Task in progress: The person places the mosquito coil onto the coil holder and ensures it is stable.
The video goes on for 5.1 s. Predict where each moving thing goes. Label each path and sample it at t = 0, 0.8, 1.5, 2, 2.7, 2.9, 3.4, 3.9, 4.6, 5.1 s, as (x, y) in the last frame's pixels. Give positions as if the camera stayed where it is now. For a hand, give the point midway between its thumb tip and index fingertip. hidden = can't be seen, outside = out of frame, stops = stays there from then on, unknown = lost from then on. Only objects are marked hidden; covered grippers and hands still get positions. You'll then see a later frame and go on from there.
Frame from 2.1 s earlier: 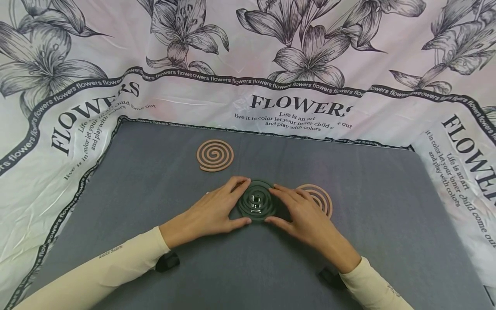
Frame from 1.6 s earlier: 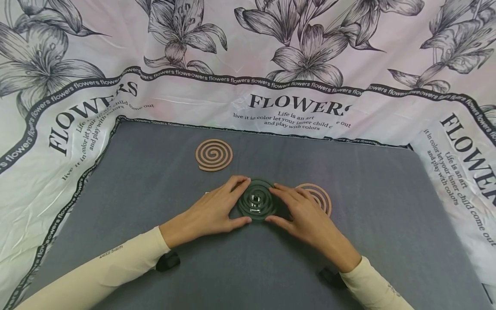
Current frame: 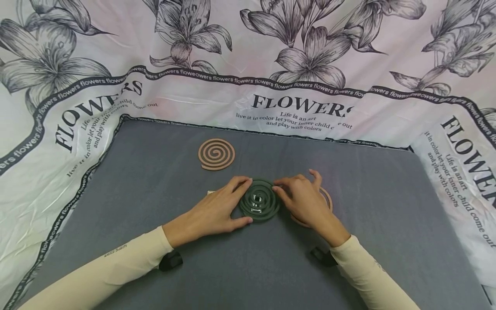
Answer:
left hand: (256, 199) (235, 219) (250, 235) stops

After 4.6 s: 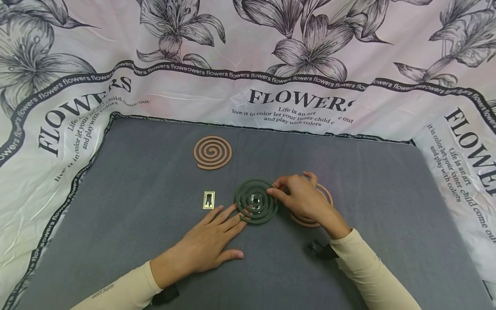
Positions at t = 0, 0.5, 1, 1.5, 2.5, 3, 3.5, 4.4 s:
right hand: (274, 192) (273, 192) (273, 192) (274, 190) (276, 178) (276, 164) (269, 151) (240, 145)

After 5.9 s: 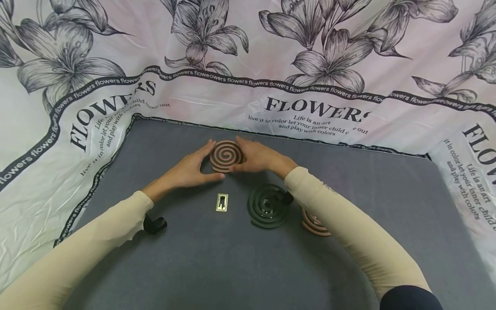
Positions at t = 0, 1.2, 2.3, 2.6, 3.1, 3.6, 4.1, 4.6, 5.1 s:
tan mosquito coil: (226, 156) (228, 156) (225, 156) (226, 161) (229, 177) (225, 191) (225, 195) (222, 194) (218, 198)
right hand: (237, 152) (239, 155) (237, 154) (240, 159) (244, 177) (246, 183) (249, 188) (243, 187) (234, 195)

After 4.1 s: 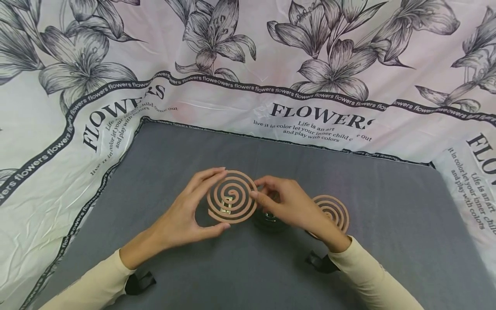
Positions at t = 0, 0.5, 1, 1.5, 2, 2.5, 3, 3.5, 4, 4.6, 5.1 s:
right hand: (253, 191) (248, 190) (239, 198) (235, 201) (236, 202) (236, 202) (236, 203) (236, 201) (236, 200) (244, 188) (243, 190)

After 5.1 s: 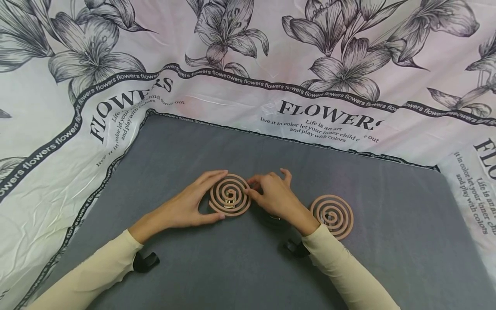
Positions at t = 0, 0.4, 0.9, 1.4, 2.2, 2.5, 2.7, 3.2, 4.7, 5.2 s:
left hand: (231, 193) (228, 191) (216, 197) (223, 214) stops

